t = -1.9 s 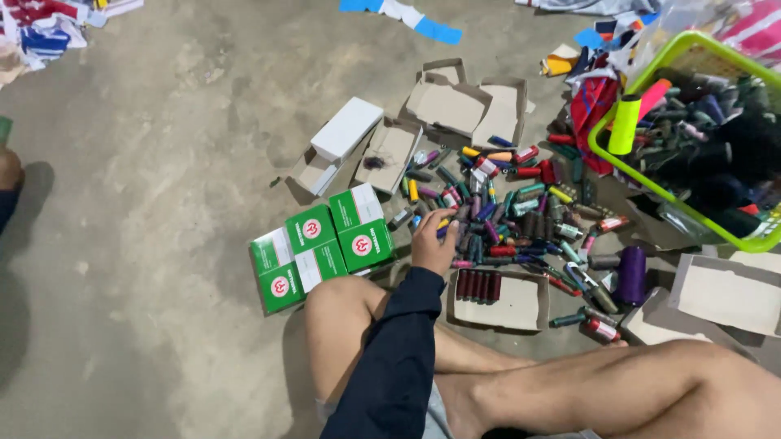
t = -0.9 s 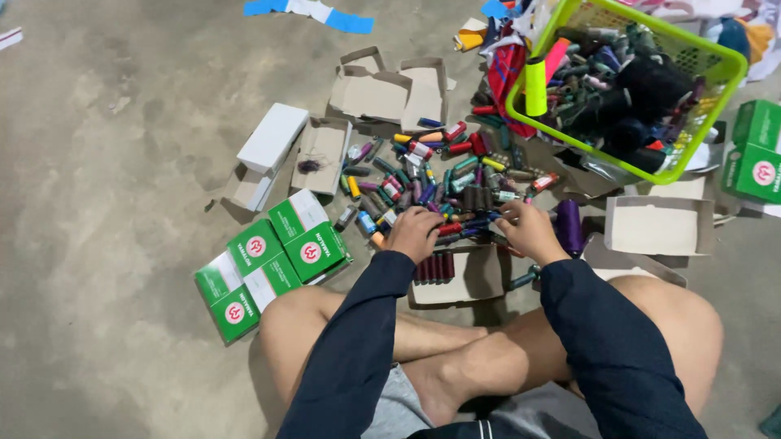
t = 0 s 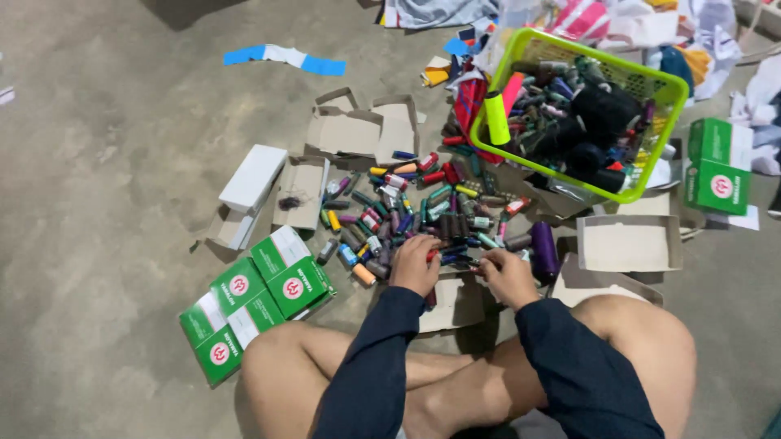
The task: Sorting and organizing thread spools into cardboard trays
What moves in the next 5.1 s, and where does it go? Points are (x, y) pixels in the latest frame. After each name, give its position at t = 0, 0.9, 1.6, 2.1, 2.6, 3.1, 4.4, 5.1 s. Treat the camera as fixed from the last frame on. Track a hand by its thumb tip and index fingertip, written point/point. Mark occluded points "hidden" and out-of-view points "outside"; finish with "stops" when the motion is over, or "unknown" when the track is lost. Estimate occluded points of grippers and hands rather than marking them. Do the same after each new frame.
left hand: (438, 257)/(439, 243) (456, 286)/(445, 256) (414, 361)/(404, 309) (208, 397)/(243, 368) (370, 279)/(379, 250) (436, 253)/(421, 223) (425, 284)/(426, 276) (466, 299)/(469, 290)
right hand: (481, 261)/(480, 256) (444, 306)/(437, 262) (484, 371)/(425, 349) (540, 312)/(506, 299) (473, 259)/(462, 244) (471, 256)/(463, 239) (523, 290)/(525, 279) (531, 286)/(531, 277)

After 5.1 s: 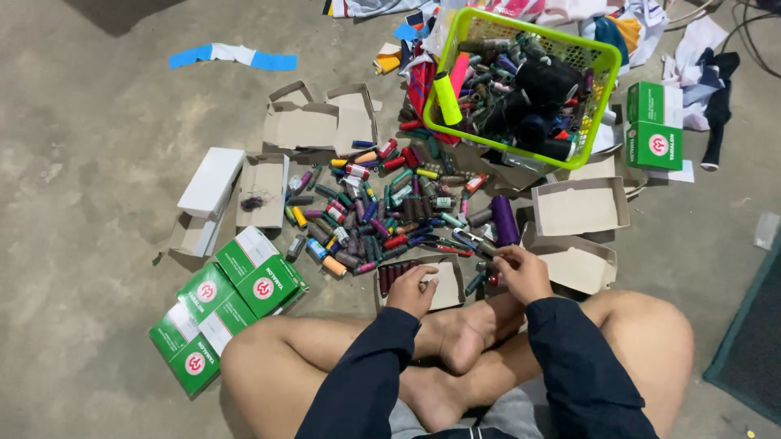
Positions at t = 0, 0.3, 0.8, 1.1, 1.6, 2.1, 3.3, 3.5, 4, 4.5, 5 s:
maroon thread spool: hidden hidden hidden hidden hidden hidden hidden hidden (491, 51) (485, 90) (463, 190)
left hand: (434, 279)/(436, 270) (446, 262)/(445, 240) (470, 249)/(473, 230) (466, 257)/(472, 239) (409, 269)/(411, 248) (370, 254)/(364, 235) (477, 79)/(481, 74) (490, 56)/(492, 50) (493, 56)/(491, 54) (501, 85)/(494, 82) (462, 188)/(466, 181)
right hand: (495, 260)/(495, 251) (497, 257)/(497, 246) (490, 264)/(493, 248) (486, 257)/(488, 246) (480, 258)/(479, 244) (473, 266)/(470, 253) (534, 147)/(544, 128) (530, 148)/(545, 126) (522, 150)/(536, 127) (528, 156)/(541, 134) (505, 199)/(519, 169)

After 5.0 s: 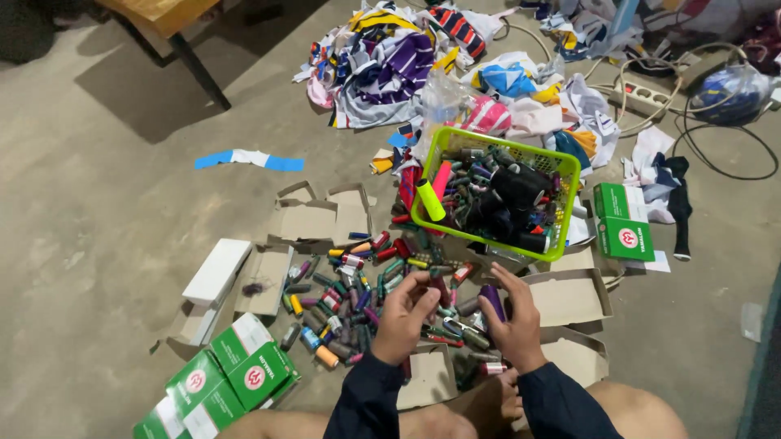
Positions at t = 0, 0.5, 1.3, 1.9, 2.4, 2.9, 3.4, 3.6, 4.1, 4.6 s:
maroon thread spool: (438, 289) (399, 419) outside outside (445, 394) (426, 392) (452, 361) (460, 354) (430, 372) (408, 359)
left hand: (436, 288)/(441, 280) outside/(392, 427) outside outside (428, 428)/(437, 423) (412, 385)/(417, 382) (434, 400)/(439, 398) (426, 395)/(426, 381) (430, 379)/(429, 354) (405, 363)/(412, 362)
right hand: (480, 295)/(491, 268) (418, 397)/(410, 394) outside outside (455, 407)/(452, 391) (436, 390)/(433, 377) (455, 369)/(458, 359) (462, 362)/(464, 350) (433, 382)/(432, 369) (425, 352)/(425, 339)

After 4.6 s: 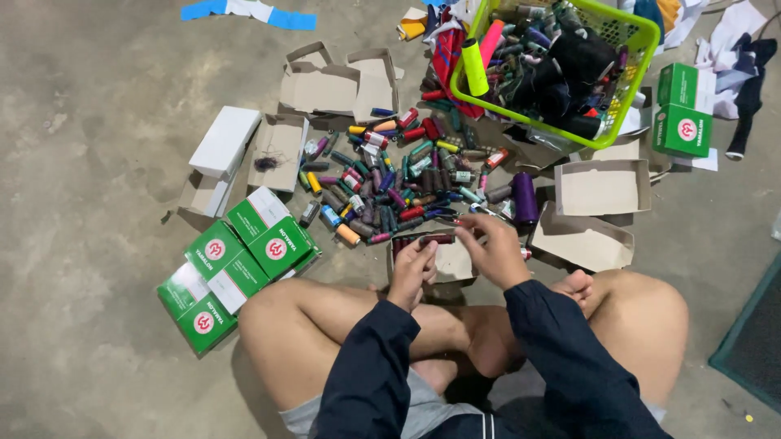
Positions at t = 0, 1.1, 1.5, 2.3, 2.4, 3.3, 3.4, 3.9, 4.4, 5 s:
red-handled thread snips: (448, 221) (463, 226) (463, 219) (446, 247) (447, 246) (443, 252) (449, 253) (440, 217) stops
left hand: (434, 243)/(441, 243) (429, 234)/(423, 250) (423, 232)/(422, 243) (430, 234)/(425, 247) (432, 234)/(426, 249) (431, 236)/(424, 249) (426, 233)/(419, 247) (438, 239)/(440, 242) (423, 238)/(431, 235) (447, 273)/(451, 271)
right hand: (459, 231)/(460, 219) (462, 232)/(462, 226) (458, 221)/(464, 219) (453, 246)/(455, 266) (454, 245)/(456, 266) (446, 249)/(451, 269) (450, 246)/(451, 261) (466, 228)/(459, 221) (466, 235)/(469, 228) (454, 224)/(465, 220)

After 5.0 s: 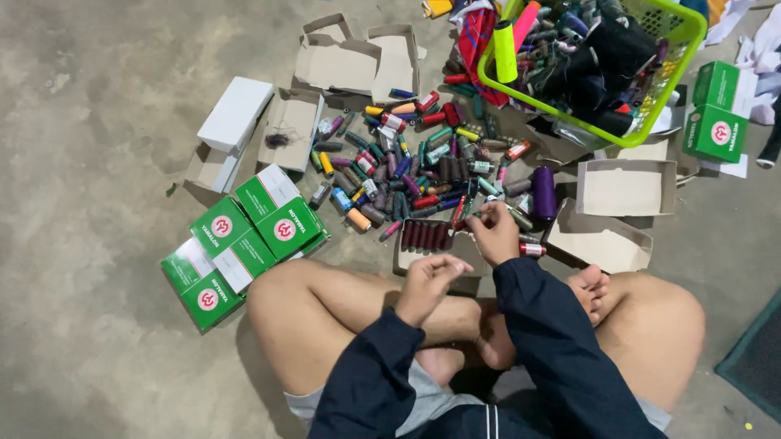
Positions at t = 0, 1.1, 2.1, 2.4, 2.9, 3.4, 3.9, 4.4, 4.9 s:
left hand: (464, 270)/(468, 268) (502, 297)/(508, 302) (534, 287)/(547, 296) (495, 234)/(505, 235) (534, 245)/(530, 206) (499, 230)/(508, 211) (498, 215)/(569, 202) (602, 302)/(584, 227) (633, 308)/(630, 270)
right hand: (470, 219)/(482, 215) (463, 234)/(467, 231) (568, 251)/(558, 251) (586, 240)/(581, 238) (537, 252)/(560, 219) (599, 249)/(584, 243) (553, 251)/(560, 237) (562, 261)/(587, 261) (665, 224)/(589, 185)

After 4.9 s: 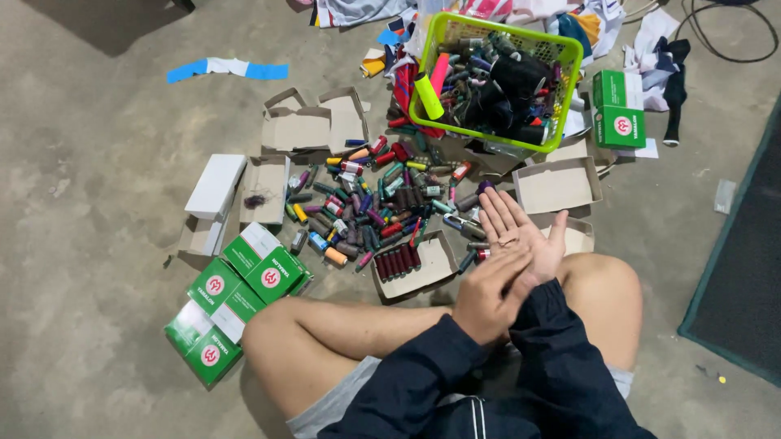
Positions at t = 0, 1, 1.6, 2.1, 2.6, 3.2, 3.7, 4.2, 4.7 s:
neon yellow thread spool: (428, 96) (428, 96) (428, 96) (428, 96) (428, 96) (428, 96) (428, 96) (431, 91) (458, 86)
left hand: (536, 284)/(531, 255) (431, 259)/(437, 255) (426, 260)/(412, 234) (448, 385)/(435, 336) (441, 396)/(417, 348) (387, 267)/(381, 252) (370, 249)/(369, 242) (354, 237)/(356, 232) (356, 240)/(359, 235)
right hand: (565, 213)/(501, 193) (519, 71)/(514, 44) (448, 280)/(425, 268) (448, 401)/(429, 345) (470, 399)/(425, 362) (446, 261)/(439, 242) (433, 192)/(431, 184) (429, 100)/(442, 77) (459, 85)/(464, 93)

